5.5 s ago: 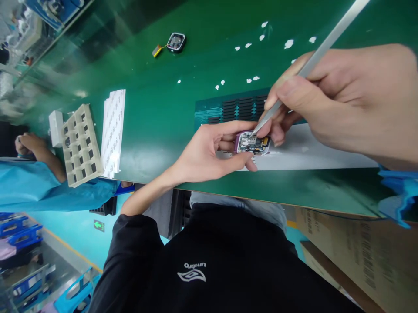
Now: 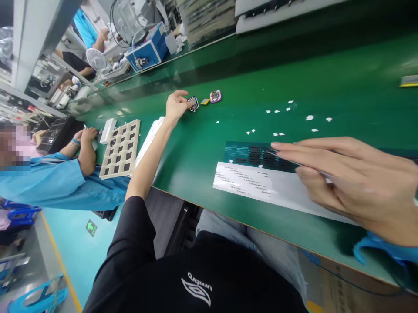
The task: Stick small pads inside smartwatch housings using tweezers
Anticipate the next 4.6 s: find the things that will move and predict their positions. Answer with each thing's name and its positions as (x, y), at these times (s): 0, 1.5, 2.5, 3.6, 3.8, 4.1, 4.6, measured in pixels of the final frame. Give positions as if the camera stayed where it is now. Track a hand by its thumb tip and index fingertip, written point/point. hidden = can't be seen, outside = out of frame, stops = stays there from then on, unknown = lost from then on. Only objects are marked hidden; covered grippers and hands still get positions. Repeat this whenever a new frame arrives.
metal tweezers: (302, 165) (310, 177) (294, 185) (305, 205) (303, 203) (301, 202) (322, 169)
black smartwatch housing with battery: hidden (268, 162) (269, 167) (264, 172) stops
right hand: (291, 162)/(273, 155) (300, 157)/(282, 148) (296, 172)/(268, 152) (280, 181)/(270, 165) unknown

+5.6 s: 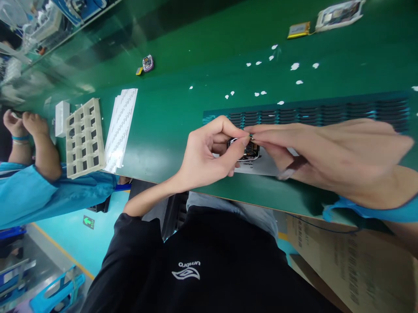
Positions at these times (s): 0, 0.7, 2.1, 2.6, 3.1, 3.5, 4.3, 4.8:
metal tweezers: (293, 168) (315, 117) (301, 106) (325, 99) (322, 108) (322, 107) (284, 121) (269, 127)
black smartwatch housing with battery: (246, 149) (256, 147) (237, 159) (260, 145) (270, 135) (274, 137) (259, 138) (206, 145)
small white adhesive pad: hidden hidden hidden (265, 136) (263, 140) (261, 139) (255, 137) hidden
left hand: (270, 135)/(239, 143) (261, 143)/(250, 142) (240, 159)/(240, 157) (261, 152)/(269, 138) (272, 150)/(275, 125) (277, 151)/(282, 125) (256, 137)/(261, 130) (210, 143)/(217, 142)
right hand: (264, 145)/(246, 141) (244, 137)/(251, 146) (259, 127)/(274, 139) (304, 80)/(301, 107) (313, 75)/(301, 109) (305, 72)/(302, 108) unknown

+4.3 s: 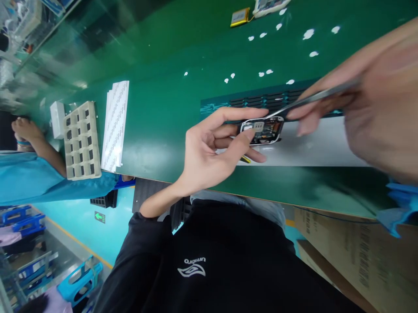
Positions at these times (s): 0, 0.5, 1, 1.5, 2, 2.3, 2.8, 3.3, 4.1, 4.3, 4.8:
metal tweezers: (293, 106) (274, 114) (296, 103) (319, 123) (287, 153) (285, 159) (297, 156) (298, 156) (338, 118) (365, 99) (324, 158)
black smartwatch housing with battery: (261, 130) (202, 140) (213, 141) (193, 101) (203, 106) (204, 109) (203, 108) (206, 96) (129, 48) stops
white smartwatch housing with battery: (270, 6) (270, 6) (270, 6) (270, 6) (270, 6) (270, 6) (270, 6) (270, 6) (220, 2) (258, 104) (242, 130)
left hand: (259, 127)/(265, 118) (209, 136)/(216, 134) (213, 138)/(223, 134) (195, 99)/(193, 101) (217, 109)/(193, 122) (222, 107)/(197, 125) (227, 102)/(209, 119) (214, 89)/(201, 79) (220, 6)/(210, 6) (268, 91)/(261, 83) (275, 122)/(240, 126)

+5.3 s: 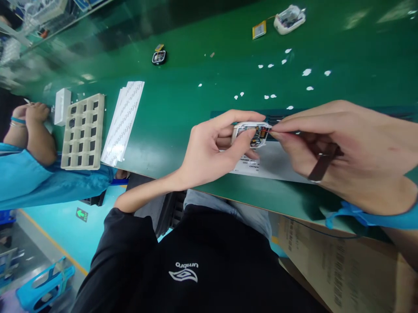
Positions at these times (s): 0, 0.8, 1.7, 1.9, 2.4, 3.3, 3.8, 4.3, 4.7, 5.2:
metal tweezers: (324, 162) hidden (294, 167) (326, 152) (321, 121) (306, 117) (300, 116) (333, 93) (333, 102) (330, 103)
white smartwatch housing with battery: (251, 136) (247, 142) (252, 142) (256, 144) (258, 145) (239, 157) (241, 157) (245, 151) (275, 159) (277, 158)
small white adhesive pad: hidden hidden hidden hidden hidden hidden hidden (272, 143) (274, 154) (274, 155)
left hand: (266, 136)/(266, 121) (266, 139)/(262, 135) (257, 136)/(243, 142) (258, 142)/(245, 147) (268, 146)/(254, 138) (244, 156)/(246, 156) (245, 156)/(246, 156) (249, 150)/(253, 149) (267, 168)/(285, 153) (270, 171)/(284, 154)

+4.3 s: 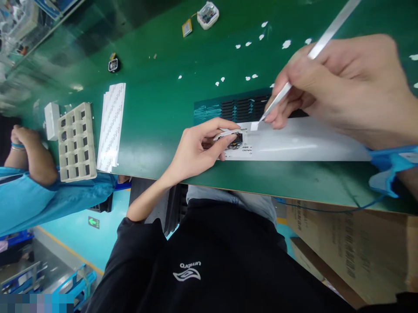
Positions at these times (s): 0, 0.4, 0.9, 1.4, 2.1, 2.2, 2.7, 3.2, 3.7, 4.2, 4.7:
metal tweezers: (306, 63) (305, 72) (304, 74) (298, 85) (263, 113) (257, 123) (303, 95) (268, 147) (274, 150) (266, 146) (274, 136)
white smartwatch housing with battery: (230, 138) (258, 143) (258, 143) (214, 139) (214, 136) (213, 136) (173, 85) (204, 102) (208, 108) (208, 103) (207, 103)
small white adhesive pad: (255, 126) (256, 138) (257, 138) hidden hidden hidden hidden hidden hidden hidden hidden
left hand: (237, 137)/(241, 135) (255, 153)/(270, 134) (257, 155)/(269, 135) (213, 140)/(227, 130) (204, 139)/(215, 133) (205, 138)/(216, 135) (167, 74)/(184, 89) (204, 102)/(199, 113) (210, 107)/(200, 119) (212, 103)/(205, 102) (211, 103)/(201, 105)
right hand: (278, 67)/(274, 102) (271, 74)/(268, 112) (267, 81)/(268, 114) (264, 89)/(250, 106) (240, 121)/(228, 126) (240, 125)/(225, 128) (275, 107)/(254, 80) (267, 146)/(236, 130) (266, 159)/(233, 142) (255, 146)/(233, 128) (260, 145)/(231, 128)

